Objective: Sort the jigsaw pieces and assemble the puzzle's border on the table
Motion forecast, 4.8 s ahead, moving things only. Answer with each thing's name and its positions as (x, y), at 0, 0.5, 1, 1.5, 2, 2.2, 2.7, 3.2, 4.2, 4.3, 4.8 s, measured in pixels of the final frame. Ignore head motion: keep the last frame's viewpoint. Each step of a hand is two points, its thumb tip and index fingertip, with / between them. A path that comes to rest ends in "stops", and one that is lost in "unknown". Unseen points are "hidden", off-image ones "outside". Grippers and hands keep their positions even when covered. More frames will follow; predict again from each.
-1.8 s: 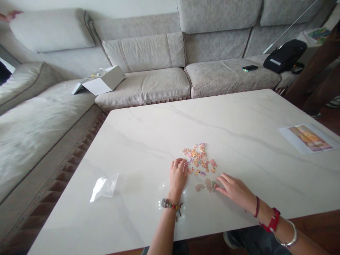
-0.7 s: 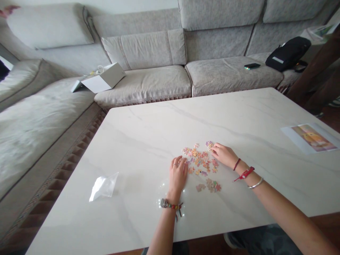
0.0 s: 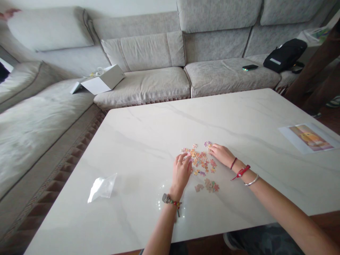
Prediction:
left hand: (190, 161)/(193, 156) (199, 149)/(199, 149) (199, 147)/(202, 145) (203, 147)/(203, 145) (179, 146)/(179, 144) (183, 146)/(183, 145) (179, 143)/(181, 142) (201, 139)/(199, 136) (162, 168)/(164, 167) (162, 169)/(164, 167) (179, 158)/(182, 153)
right hand: (209, 152)/(209, 152) (210, 152)/(210, 150) (215, 153)/(215, 155) (211, 152)/(206, 150) (217, 152)/(215, 151) (211, 150)/(207, 148) (208, 152)/(207, 152) (220, 184)/(219, 188) (198, 146)/(196, 139) (201, 148)/(199, 142) (215, 188)/(214, 185)

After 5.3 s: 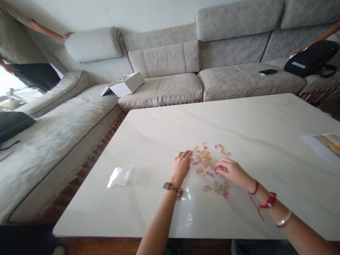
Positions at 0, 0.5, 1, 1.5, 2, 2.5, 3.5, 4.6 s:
left hand: (187, 159)/(193, 153) (173, 170)/(176, 163) (182, 171)/(184, 164) (196, 166)/(198, 164) (196, 165)/(196, 164) (203, 191)/(204, 189) (193, 164)/(194, 166) (208, 175)/(207, 171)

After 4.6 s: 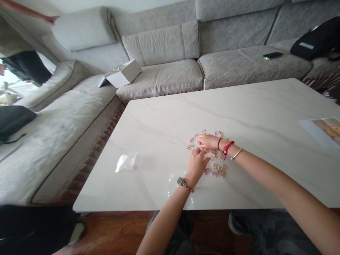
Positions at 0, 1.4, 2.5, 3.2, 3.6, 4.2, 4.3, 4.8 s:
left hand: (208, 159)/(206, 155) (195, 151)/(199, 148) (198, 163)/(199, 162) (192, 162)/(193, 163) (187, 158)/(189, 158) stops
right hand: (200, 146)/(202, 146) (210, 153)/(210, 151) (222, 150)/(218, 150) (215, 150)/(214, 150) (222, 149)/(222, 149) (227, 152)/(223, 149) (227, 150)/(224, 148) (224, 151)/(223, 149)

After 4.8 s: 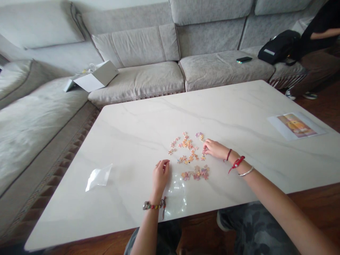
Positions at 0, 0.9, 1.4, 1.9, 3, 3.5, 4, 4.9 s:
purple jigsaw piece: (198, 135) (198, 135) (198, 135) (198, 135) (198, 135) (198, 135) (197, 134) (209, 168)
left hand: (168, 164)/(170, 163) (168, 164)/(169, 162) (167, 163)/(169, 162) (170, 166)/(172, 164) (184, 174)/(184, 175) (168, 167)/(169, 164) stops
right hand: (206, 152)/(205, 151) (205, 154)/(205, 153) (206, 171)/(206, 169) (207, 149)/(208, 148) (203, 142)/(204, 142) (202, 168)/(202, 166) (199, 137)/(197, 135) (209, 170)/(210, 168)

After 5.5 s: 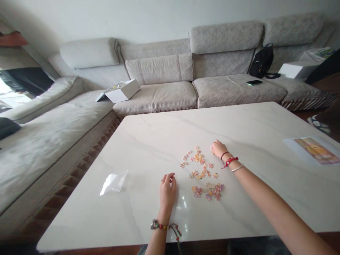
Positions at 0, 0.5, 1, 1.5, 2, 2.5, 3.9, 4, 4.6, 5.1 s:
right hand: (211, 148)/(212, 149) (221, 184)/(221, 186) (218, 173)/(218, 171) (213, 178)/(214, 179) (207, 155)/(205, 154) (199, 152)/(201, 154) (210, 179)/(210, 182) (209, 167)/(207, 166) (211, 158)/(209, 158) (208, 164)/(204, 162)

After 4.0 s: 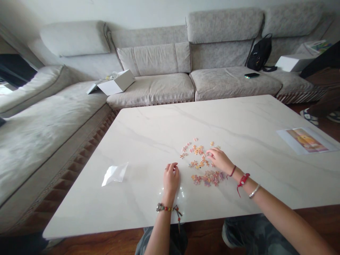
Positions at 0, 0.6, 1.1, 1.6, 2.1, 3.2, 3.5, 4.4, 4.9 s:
heap of orange and pink jigsaw pieces: (198, 153) (198, 153) (198, 153) (198, 153) (195, 151) (192, 147) stops
left hand: (176, 168)/(179, 165) (176, 168)/(179, 165) (177, 168)/(179, 165) (190, 168)/(192, 164) (191, 168)/(199, 165) (183, 154)/(185, 150) (186, 159)/(185, 150) (195, 176)/(196, 170) (198, 178)/(199, 176)
right hand: (208, 157)/(206, 156) (209, 149)/(208, 149) (206, 154)/(203, 153) (211, 163)/(207, 149) (202, 160)/(198, 150) (203, 147)/(200, 140) (202, 150)/(196, 144) (215, 171)/(212, 166) (213, 170)/(212, 172)

